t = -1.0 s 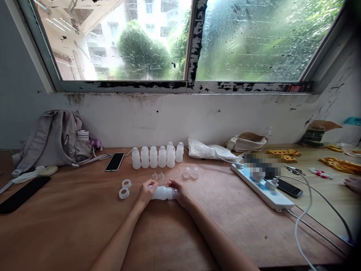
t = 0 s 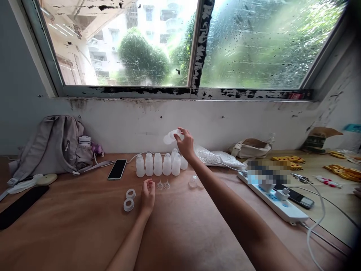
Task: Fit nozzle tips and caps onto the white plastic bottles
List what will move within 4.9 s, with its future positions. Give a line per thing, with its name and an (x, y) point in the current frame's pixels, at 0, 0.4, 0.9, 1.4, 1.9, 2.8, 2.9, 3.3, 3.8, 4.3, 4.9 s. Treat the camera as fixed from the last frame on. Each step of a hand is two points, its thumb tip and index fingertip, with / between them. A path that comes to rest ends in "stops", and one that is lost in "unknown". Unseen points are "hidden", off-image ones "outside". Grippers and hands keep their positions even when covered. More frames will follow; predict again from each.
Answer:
white plastic bottle with cap: (172, 136) (168, 153) stops
white screw collar ring: (131, 194) (131, 194) (131, 194) (130, 196) (163, 194) (169, 197) (169, 197) (170, 197) (172, 199) (171, 196) (171, 196)
clear nozzle tip: (168, 185) (168, 185) (168, 185) (167, 185) (169, 189) (172, 197) stops
left hand: (153, 182)/(153, 180) (155, 183)/(154, 182) (156, 184)/(156, 183) (148, 189)/(147, 182) (165, 192)/(163, 183) (171, 192)/(173, 190) (171, 192)/(173, 190) (172, 193)/(172, 192) (170, 191)/(174, 192) (170, 193)/(171, 192) (171, 197)/(171, 192)
right hand: (177, 135)/(178, 129) (165, 148)/(166, 143) (166, 148)/(167, 146) (172, 184)/(170, 178) (173, 190)/(170, 185) (174, 195)/(173, 190) (174, 197)/(173, 189) (172, 196)/(173, 192) (174, 194)/(174, 193) (174, 193)/(174, 194) (173, 197)/(174, 192)

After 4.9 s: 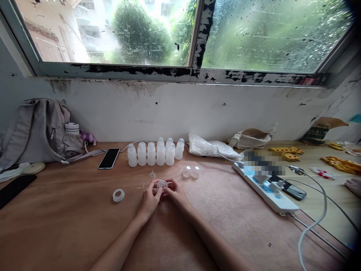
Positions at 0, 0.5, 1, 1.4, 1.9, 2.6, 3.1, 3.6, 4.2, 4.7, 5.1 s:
left hand: (162, 188)/(162, 182) (161, 189)/(162, 183) (161, 190)/(162, 185) (160, 185)/(163, 185) (160, 186)/(161, 190) (162, 188)/(162, 189) (162, 187)/(162, 187) (160, 190)/(162, 185) (159, 184)/(160, 183) (160, 184)/(160, 185) (160, 187)/(159, 187)
right hand: (163, 187)/(165, 183) (163, 189)/(163, 184) (162, 189)/(164, 187) (163, 185)/(164, 187) (163, 185)/(166, 190) (162, 185)/(163, 188) (164, 186)/(165, 187) (164, 188)/(164, 188) (166, 182)/(163, 178) (165, 185)/(167, 189) (165, 187)/(169, 190)

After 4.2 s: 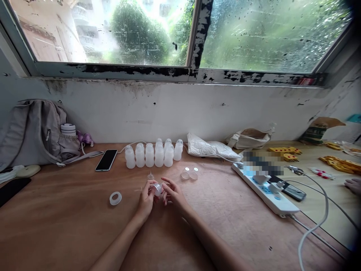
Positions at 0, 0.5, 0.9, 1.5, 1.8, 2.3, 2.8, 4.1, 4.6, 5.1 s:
white plastic bottle: hidden hidden hidden hidden hidden hidden (148, 143) (165, 189) (166, 191) (169, 205)
white screw collar ring: (158, 190) (156, 192) (156, 195) (154, 197) (145, 187) (141, 183) (139, 181) (153, 184) (154, 188) (155, 193)
clear nozzle tip: (158, 189) (156, 191) (157, 194) (155, 196) (146, 186) hidden hidden (149, 182) (151, 186) (152, 189)
left hand: (157, 186)/(158, 185) (158, 187)/(158, 188) (158, 190)/(157, 190) (158, 197)/(160, 192) (148, 186)/(148, 182) (142, 184)/(143, 178) (140, 181)/(142, 176) (148, 183)/(150, 180) (154, 186)/(153, 183) (151, 185)/(154, 185)
right hand: (163, 184)/(161, 181) (163, 188)/(165, 191) (163, 190)/(167, 193) (158, 192)/(161, 192) (155, 151)/(155, 152) (147, 136)/(149, 134) (145, 139)/(149, 133) (164, 197)/(165, 182) (166, 196)/(167, 186) (166, 195)/(161, 200)

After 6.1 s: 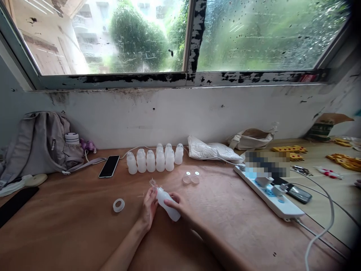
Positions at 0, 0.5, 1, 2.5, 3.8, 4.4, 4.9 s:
white plastic bottle: (169, 205) (170, 206) (162, 207) (150, 201) (152, 212) (152, 214) (153, 209)
white screw collar ring: (159, 193) (159, 190) (153, 197) (151, 184) (153, 194) (153, 196) (153, 193)
clear nozzle tip: (156, 187) (156, 185) (148, 192) (151, 178) (154, 187) (153, 190) hidden
clear plastic cap: (187, 178) (187, 178) (187, 178) hidden (154, 186) (154, 189) (154, 185)
left hand: (156, 190)/(159, 187) (155, 190)/(158, 184) (159, 193)/(159, 195) (148, 183)/(158, 185) (157, 205)/(162, 199) (158, 206)/(161, 201) (161, 204)/(160, 199)
right hand: (165, 199)/(165, 198) (170, 192)/(160, 202) (158, 215)/(161, 201) (178, 178)/(176, 173) (152, 177)/(152, 181) (151, 184)/(154, 185) (150, 184)/(153, 183)

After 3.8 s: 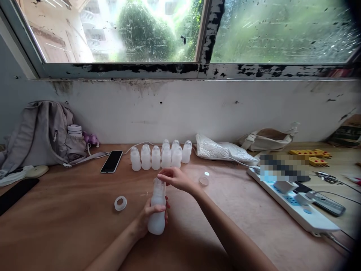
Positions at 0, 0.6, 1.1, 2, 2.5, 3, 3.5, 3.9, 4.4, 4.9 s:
white plastic bottle: (157, 215) (157, 217) (158, 212) (166, 206) (165, 203) (162, 202) (159, 204) (150, 175) (154, 140) (156, 147)
clear plastic cap: (160, 186) (159, 189) (160, 185) hidden hidden hidden (162, 196) (162, 162) (157, 130) hidden
left hand: (164, 207)/(168, 200) (164, 208)/(168, 203) (168, 206)/(167, 200) (171, 210)/(170, 200) (170, 205)/(169, 197) (169, 207)/(167, 197) (169, 209)/(167, 194) (158, 196)/(146, 175) (154, 198)/(157, 185) (155, 200)/(158, 190)
right hand: (159, 176)/(158, 180) (158, 183)/(160, 184) (156, 183)/(159, 182) (153, 192)/(165, 199) (153, 186)/(163, 194) (145, 187)/(155, 193) (157, 193)/(160, 190) (163, 160)/(163, 151) (155, 131)/(156, 127) (155, 143)/(155, 139)

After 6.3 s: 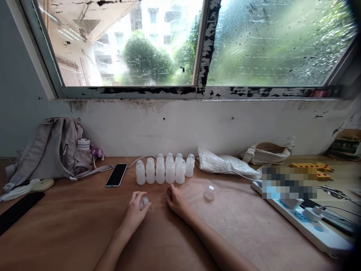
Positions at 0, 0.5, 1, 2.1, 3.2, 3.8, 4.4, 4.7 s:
white screw collar ring: (144, 202) (163, 192) (170, 187) (167, 189) (168, 191) stops
left hand: (148, 202)/(147, 195) (167, 198)/(164, 188) (171, 191)/(166, 183) (166, 187)/(167, 183) (168, 193)/(168, 188) (168, 188)/(168, 190) stops
right hand: (169, 195)/(167, 191) (167, 196)/(164, 189) (172, 190)/(170, 183) (169, 189)/(167, 186) (170, 193)/(168, 189) (169, 188)/(169, 191) stops

